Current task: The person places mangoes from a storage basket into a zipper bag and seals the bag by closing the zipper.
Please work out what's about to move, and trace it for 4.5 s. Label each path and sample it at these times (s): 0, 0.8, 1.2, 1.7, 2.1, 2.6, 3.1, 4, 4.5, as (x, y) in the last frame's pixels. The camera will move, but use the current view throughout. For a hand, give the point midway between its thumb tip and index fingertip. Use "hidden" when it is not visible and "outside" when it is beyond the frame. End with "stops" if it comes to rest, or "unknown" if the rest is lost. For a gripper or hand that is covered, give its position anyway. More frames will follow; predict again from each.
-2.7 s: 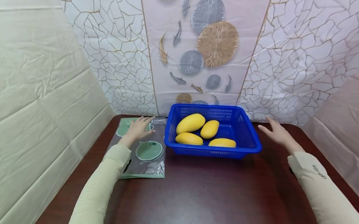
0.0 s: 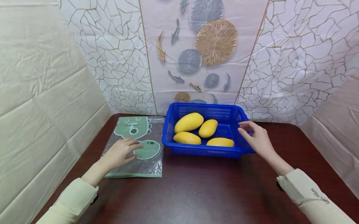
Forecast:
left hand: (144, 150) (139, 158) (138, 163) (139, 169) (138, 171) (139, 168) (138, 165) (138, 160) (140, 157)
right hand: (241, 126) (222, 133) (211, 138) (196, 148) (188, 155) (182, 160) (178, 164) (162, 167) (159, 164)

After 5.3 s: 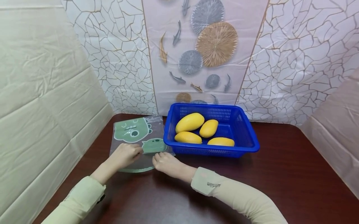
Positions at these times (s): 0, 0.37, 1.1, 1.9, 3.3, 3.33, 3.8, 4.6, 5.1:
left hand: (145, 153) (150, 153) (140, 156) (135, 151) (128, 149) (128, 149) (130, 150) stops
right hand: (160, 157) (160, 151) (161, 146) (161, 144) (161, 156) (161, 156) (160, 159) (156, 156) (156, 157)

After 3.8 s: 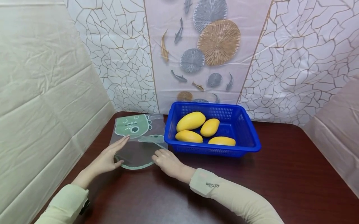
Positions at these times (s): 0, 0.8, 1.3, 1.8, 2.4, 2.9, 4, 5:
right hand: (161, 157) (157, 155) (157, 156) (163, 157) (178, 155) (191, 149) (213, 139) (225, 138)

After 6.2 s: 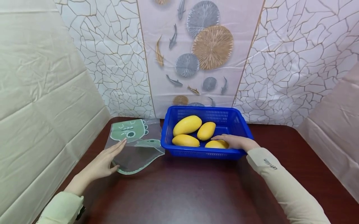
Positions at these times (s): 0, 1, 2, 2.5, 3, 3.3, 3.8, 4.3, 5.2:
yellow mango: (217, 145) (215, 145) (215, 142) (215, 140) (212, 136) (211, 132) (209, 132) (206, 132) (197, 133)
right hand: (221, 144) (217, 144) (219, 140) (219, 138) (218, 135) (216, 132) (213, 132) (211, 131) (202, 132)

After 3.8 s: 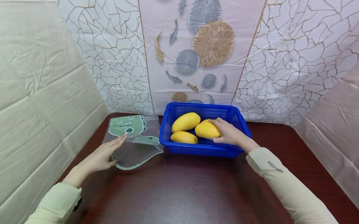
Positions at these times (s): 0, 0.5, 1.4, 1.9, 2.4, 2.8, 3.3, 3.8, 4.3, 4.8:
yellow mango: (208, 130) (206, 129) (197, 130) (191, 133) (185, 135) (179, 138) (170, 145) (158, 152) (153, 158) (154, 161)
right hand: (212, 130) (210, 129) (201, 129) (196, 132) (190, 134) (185, 137) (176, 144) (164, 151) (157, 157) (157, 160)

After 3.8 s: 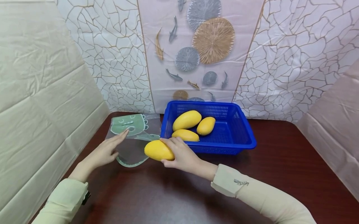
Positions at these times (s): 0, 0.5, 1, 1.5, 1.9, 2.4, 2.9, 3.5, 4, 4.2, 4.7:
yellow mango: (159, 151) (154, 156) (155, 159) (156, 160) (156, 162) (152, 164) (149, 165) (143, 160) (142, 157) (142, 155) (146, 146)
left hand: (128, 140) (129, 142) (131, 145) (133, 145) (133, 146) (134, 146) (133, 147) stops
right hand: (165, 150) (159, 155) (158, 158) (159, 160) (159, 161) (156, 167) (155, 167) (145, 167) (143, 163) (144, 160) (145, 152)

